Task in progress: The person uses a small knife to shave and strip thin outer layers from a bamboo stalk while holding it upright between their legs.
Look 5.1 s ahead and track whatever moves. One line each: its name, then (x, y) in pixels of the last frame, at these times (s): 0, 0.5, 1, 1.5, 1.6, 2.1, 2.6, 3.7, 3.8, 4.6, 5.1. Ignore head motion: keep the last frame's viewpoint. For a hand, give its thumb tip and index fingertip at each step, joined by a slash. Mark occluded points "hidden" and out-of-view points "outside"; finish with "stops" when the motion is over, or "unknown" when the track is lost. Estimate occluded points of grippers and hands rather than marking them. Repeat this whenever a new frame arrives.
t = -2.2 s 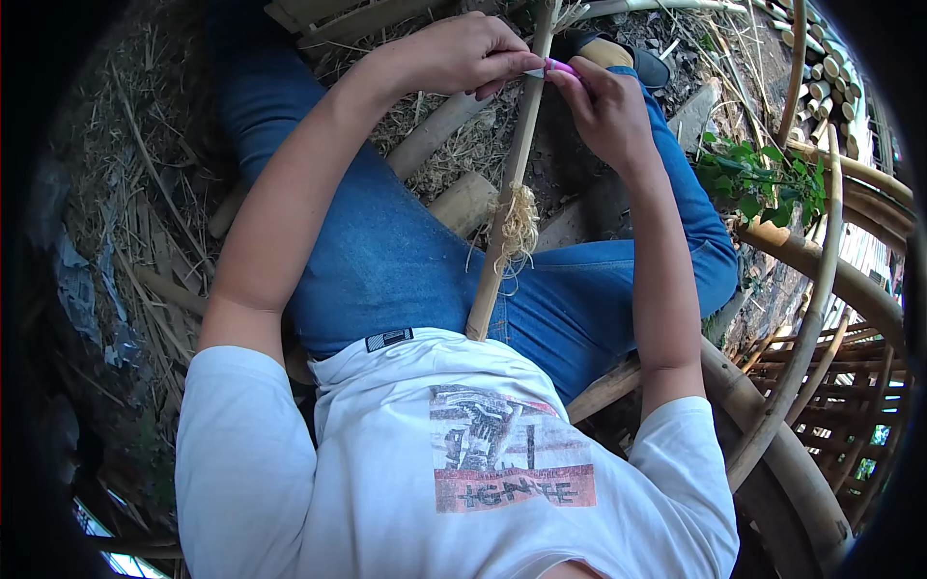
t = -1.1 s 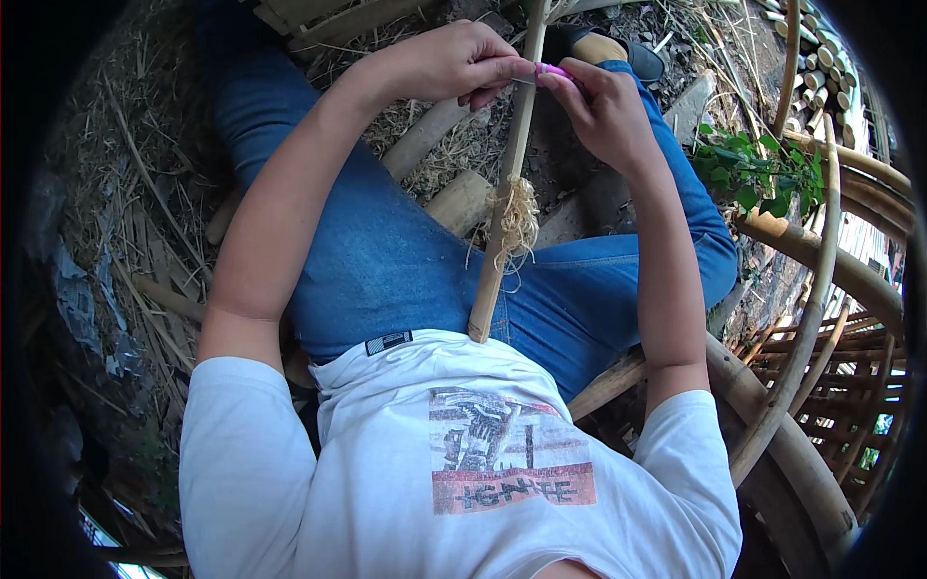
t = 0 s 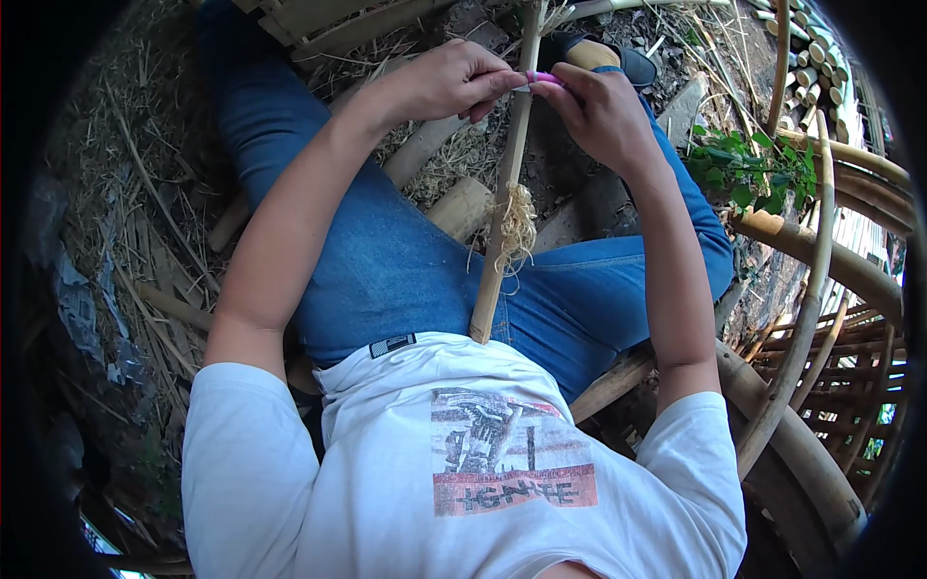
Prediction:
small knife with pink handle: (526, 81) (532, 69) (525, 111) (519, 150) (527, 113) (534, 78) (523, 105) (533, 69) (535, 65) (550, 41) (534, 65)
left hand: (522, 79)/(509, 99) (530, 64)/(509, 86) (521, 109)/(487, 127) (509, 144)/(493, 159) (520, 106)/(496, 122) (527, 72)/(503, 93) (515, 101)/(495, 111) (529, 58)/(513, 76) (529, 54)/(512, 72) (546, 32)/(515, 56) (521, 58)/(509, 76)
right hand: (538, 85)/(543, 79) (543, 72)/(552, 69) (533, 117)/(549, 120) (523, 156)/(543, 159) (532, 118)/(549, 120) (539, 83)/(554, 81) (529, 111)/(549, 111) (545, 71)/(555, 69) (547, 69)/(557, 65) (556, 38)/(560, 44) (541, 61)/(545, 60)

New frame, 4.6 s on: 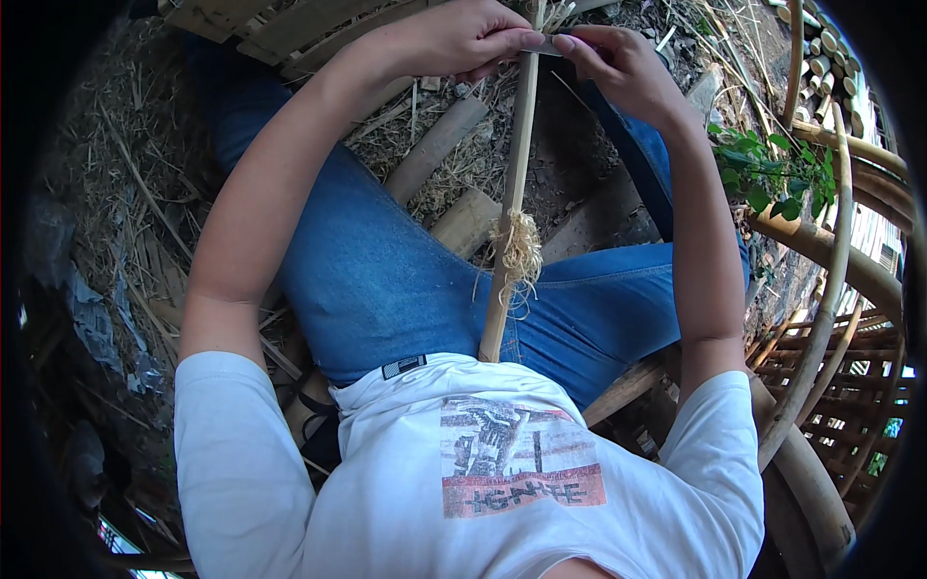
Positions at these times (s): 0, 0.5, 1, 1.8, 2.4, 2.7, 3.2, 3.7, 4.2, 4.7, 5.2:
small knife with pink handle: (547, 46) (531, 73) (530, 59) (532, 99) (543, 78) (523, 48) (525, 52) (689, 108) (634, 84) (524, 37) (525, 43)
left hand: (542, 38)/(511, 65) (516, 68)/(506, 87) outside/(534, 9) (556, 15)/(520, 13) (574, 2)/(536, 1) outside outside (549, 58)/(550, 75) (517, 85)/(552, 87) (497, 19)/(482, 21) (509, 32)/(477, 44)
right hand: (553, 42)/(558, 47) (538, 70)/(544, 66) (542, 60)/(550, 58) (546, 99)/(555, 100) (556, 88)/(567, 85) (552, 51)/(559, 48) (543, 44)/(555, 47) (605, 35)/(574, 33) (609, 128)/(598, 84) (577, 23)/(584, 24) (548, 38)/(549, 52)

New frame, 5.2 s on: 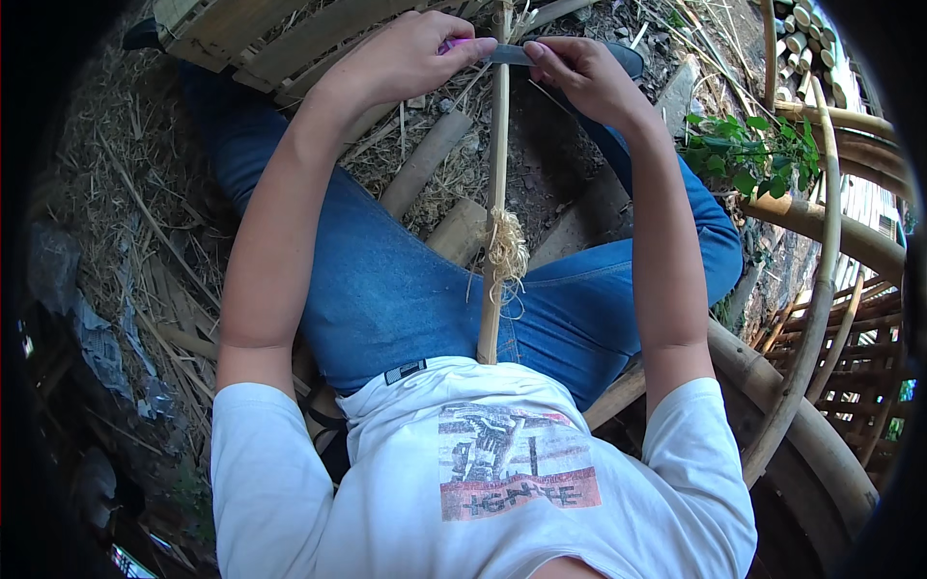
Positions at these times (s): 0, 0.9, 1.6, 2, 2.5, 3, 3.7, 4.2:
small knife with pink handle: (501, 54) (497, 70) (495, 51) (495, 81) (492, 106) (494, 71) (493, 80) (498, 134)
left hand: (485, 45)/(457, 59) (484, 68)/(459, 70) (485, 51)/(470, 49) (477, 74)/(465, 66) (477, 102)/(460, 93) (480, 72)/(464, 64) (477, 82)/(462, 72) (481, 125)/(463, 112)
right hand: (523, 47)/(527, 61) (515, 64)/(513, 79) (516, 47)/(522, 62) (516, 75)/(521, 91) (516, 101)/(526, 117) (516, 68)/(520, 78) (515, 77)/(528, 92) (516, 133)/(527, 153)

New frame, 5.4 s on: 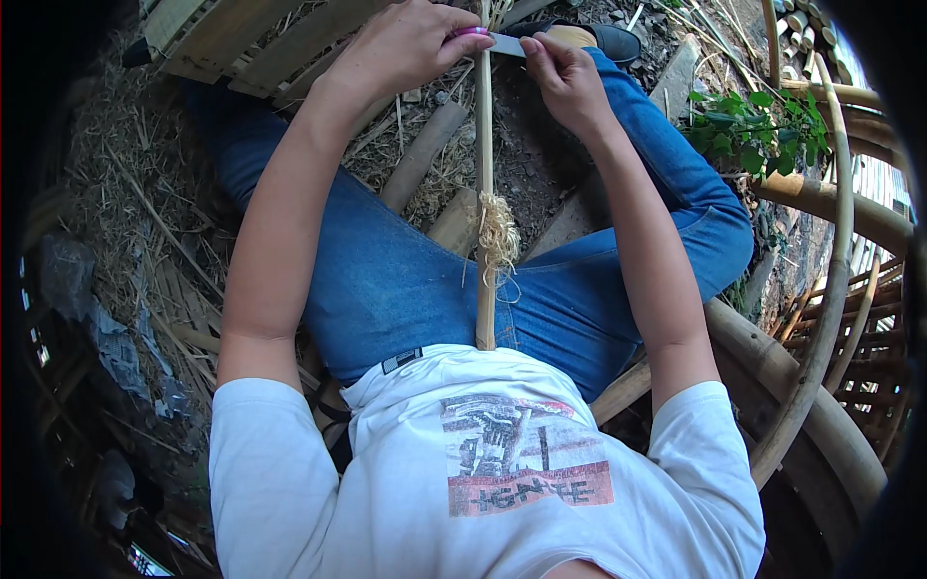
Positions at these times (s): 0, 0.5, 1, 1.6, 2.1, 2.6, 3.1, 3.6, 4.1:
small knife with pink handle: (500, 42) (506, 60) (505, 58) (491, 122) (489, 34) (489, 93) (487, 56) (483, 58) (412, 54)
left hand: (489, 39)/(467, 38) (487, 54)/(475, 49) (486, 54)/(473, 54) (473, 116)/(456, 118) (472, 30)/(457, 33) (475, 92)/(450, 91) (472, 57)/(449, 56) (467, 60)/(451, 61) (380, 56)/(399, 92)
right hand: (520, 40)/(527, 55) (524, 57)/(531, 76) (526, 56)/(532, 74) (512, 112)/(524, 132) (507, 26)/(509, 39) (509, 86)/(517, 106) (505, 48)/(504, 54) (503, 49)/(505, 60) (586, 63)/(565, 73)

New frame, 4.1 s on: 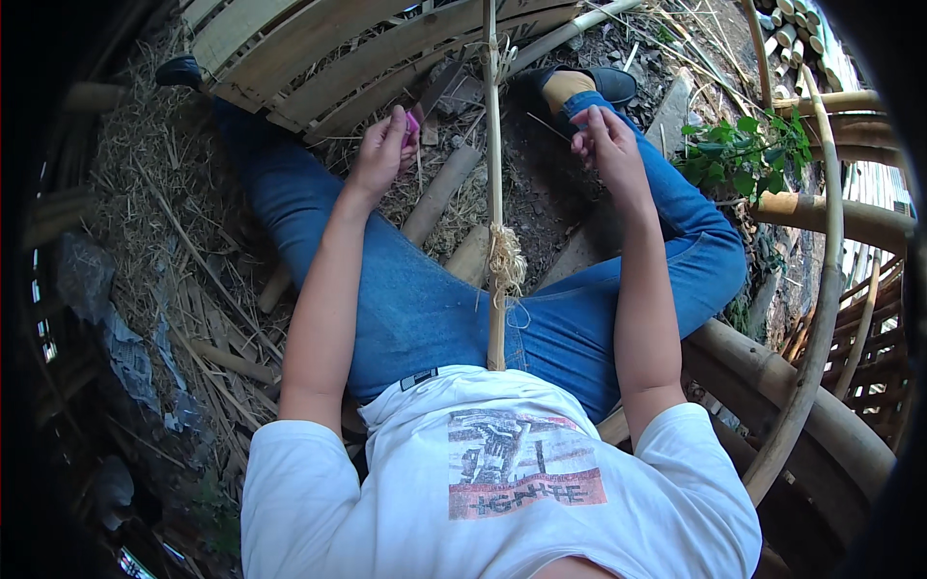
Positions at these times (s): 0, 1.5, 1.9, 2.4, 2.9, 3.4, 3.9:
small knife with pink handle: (427, 101) hidden (396, 89) (396, 97) (448, 93) (512, 97) (516, 105)
right hand: (581, 105)/(563, 116) (604, 99)/(504, 87) (546, 104)/(516, 99) (665, 112)/(556, 67) (669, 109)/(560, 64) (526, 157)/(521, 138) (535, 103)/(541, 121)

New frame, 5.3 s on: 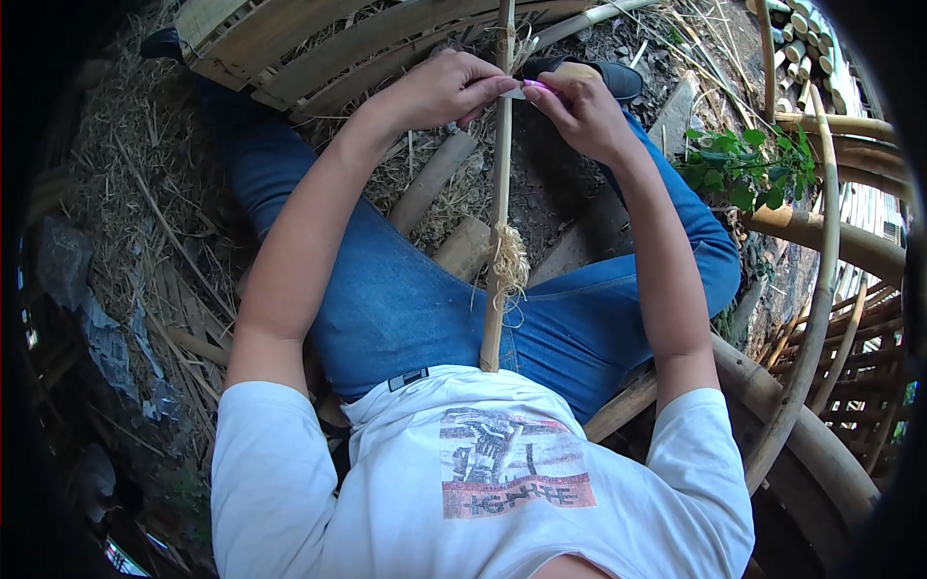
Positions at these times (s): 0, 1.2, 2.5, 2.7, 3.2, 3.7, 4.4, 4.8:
small knife with pink handle: (519, 91) (517, 108) (515, 104) (514, 110) (514, 113) (516, 114) (512, 96) (511, 109)
left hand: (511, 84)/(506, 100) (507, 100)/(505, 107) (509, 100)/(502, 113) (508, 105)/(505, 118) (509, 107)/(503, 125) (509, 109)/(503, 129) (508, 95)/(501, 118) (509, 104)/(500, 124)
right hand: (527, 88)/(532, 88) (525, 108)/(532, 102) (524, 103)/(535, 104) (524, 110)/(537, 109) (525, 112)/(536, 112) (525, 112)/(535, 111) (521, 99)/(527, 94) (521, 109)/(530, 103)

